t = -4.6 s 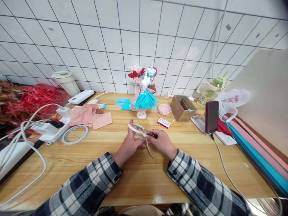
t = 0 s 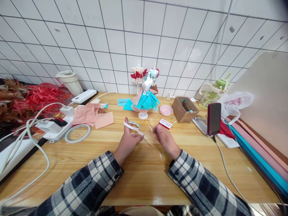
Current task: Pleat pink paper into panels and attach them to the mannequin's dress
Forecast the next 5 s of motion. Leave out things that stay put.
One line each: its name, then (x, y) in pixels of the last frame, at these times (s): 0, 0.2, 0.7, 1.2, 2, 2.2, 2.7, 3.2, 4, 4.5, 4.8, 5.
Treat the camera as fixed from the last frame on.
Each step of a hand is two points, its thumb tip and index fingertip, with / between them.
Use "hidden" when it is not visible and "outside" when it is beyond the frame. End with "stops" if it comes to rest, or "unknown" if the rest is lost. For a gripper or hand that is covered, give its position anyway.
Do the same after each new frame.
white double-sided tape roll: (132, 126) (132, 125) (134, 126) (134, 126) (134, 126) (134, 126) (134, 126) (136, 127) (138, 127) (137, 127) stops
small black thread snips: hidden hidden hidden hidden hidden hidden hidden (150, 137) (154, 133) (154, 135) (152, 135) (157, 132)
thin pink paper strip: (151, 129) (151, 129) (148, 129) (146, 129) (143, 131) (143, 133) (149, 128) (149, 128) (150, 130) (148, 139) stops
left hand: (145, 135)/(125, 117) (144, 135)/(124, 116) (146, 138)/(126, 116) (147, 138)/(126, 117) (147, 138)/(126, 118) (147, 137)/(126, 118) (146, 138)/(127, 118) (149, 140)/(129, 119) (149, 136)/(133, 117) (147, 136)/(132, 119) stops
right hand: (158, 127)/(152, 134) (150, 134)/(150, 143) (148, 135)/(148, 141) (146, 136)/(147, 141) (146, 136)/(147, 142) (146, 136)/(147, 142) (154, 129)/(155, 133) (145, 138)/(144, 134) (147, 137)/(147, 136) (148, 137)/(149, 133) (149, 137)/(147, 131) (153, 131)/(150, 129)

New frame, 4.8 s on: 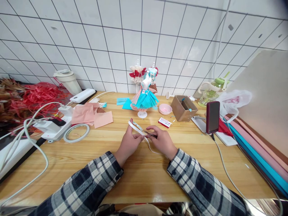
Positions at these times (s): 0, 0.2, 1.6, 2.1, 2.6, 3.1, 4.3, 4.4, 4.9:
small black thread snips: (151, 134) (156, 131) hidden hidden hidden (155, 132) hidden hidden hidden
thin pink paper strip: (147, 139) (148, 139) (149, 127) (148, 127) (151, 128) (147, 140) (149, 126) (150, 126) (147, 126)
right hand: (148, 136)/(146, 130) (152, 130)/(149, 128) (145, 135)/(148, 143) (144, 135)/(149, 144) (146, 135)/(150, 144) (149, 133)/(147, 128) (146, 135)/(147, 142) (146, 135)/(147, 141) (144, 136)/(145, 140)

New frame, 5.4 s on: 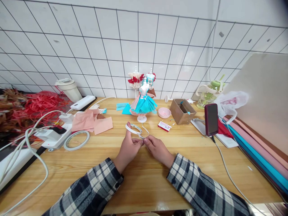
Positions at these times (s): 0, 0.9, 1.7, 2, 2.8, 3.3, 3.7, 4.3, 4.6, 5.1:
thin pink paper strip: (147, 131) (146, 130) (145, 128) (146, 129) (149, 131) (146, 144) (149, 130) (147, 128) (146, 130) (143, 132)
left hand: (145, 139)/(129, 123) (145, 141)/(129, 124) (142, 138)/(128, 124) (147, 140)/(132, 125) (146, 137)/(132, 122) (145, 137)/(129, 120) (141, 135)/(125, 120) (144, 137)/(127, 121) stops
right hand: (145, 139)/(145, 145) (143, 141)/(144, 146) (148, 136)/(148, 136) (146, 139)/(144, 140) (146, 140)/(145, 142) (149, 134)/(147, 135) (146, 139)/(147, 148) stops

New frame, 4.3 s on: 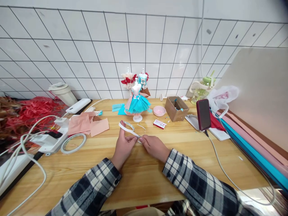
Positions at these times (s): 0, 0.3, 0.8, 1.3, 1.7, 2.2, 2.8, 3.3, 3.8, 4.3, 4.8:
thin pink paper strip: (142, 127) (141, 129) (138, 132) (137, 131) (141, 129) (140, 129) (141, 130) (139, 131) (139, 130) (139, 130) (135, 127)
left hand: (138, 136)/(122, 122) (139, 137)/(121, 121) (139, 137)/(120, 121) (140, 138)/(118, 122) (139, 139)/(118, 122) (138, 137)/(116, 119) (141, 138)/(121, 120) (141, 139)/(120, 121) (137, 136)/(123, 119) (137, 136)/(123, 121) (136, 136)/(119, 120)
right hand: (141, 139)/(142, 144) (139, 139)/(142, 145) (139, 138)/(141, 146) (140, 137)/(139, 145) (143, 136)/(147, 142) (143, 134)/(146, 144) (139, 138)/(140, 145) (139, 138)/(142, 146) (140, 138)/(144, 145) (140, 138)/(144, 143) (141, 138)/(147, 140)

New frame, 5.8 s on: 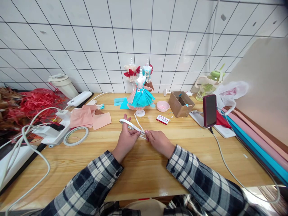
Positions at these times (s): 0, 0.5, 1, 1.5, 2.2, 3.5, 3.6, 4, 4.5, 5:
small black thread snips: hidden hidden hidden hidden hidden (155, 126) (160, 123) (150, 133) (151, 132) hidden
thin pink paper strip: (140, 124) (140, 124) (139, 124) (140, 123) (142, 122) (146, 121) (149, 124) (149, 121) (146, 122) (148, 124)
right hand: (146, 131)/(147, 142) (146, 131)/(147, 141) (145, 132)/(147, 141) (144, 133)/(144, 138) (142, 133)/(144, 139) (150, 125)/(153, 131) (155, 122)/(155, 124) (143, 135)/(142, 136) (145, 133)/(144, 130) (144, 132)/(144, 141)

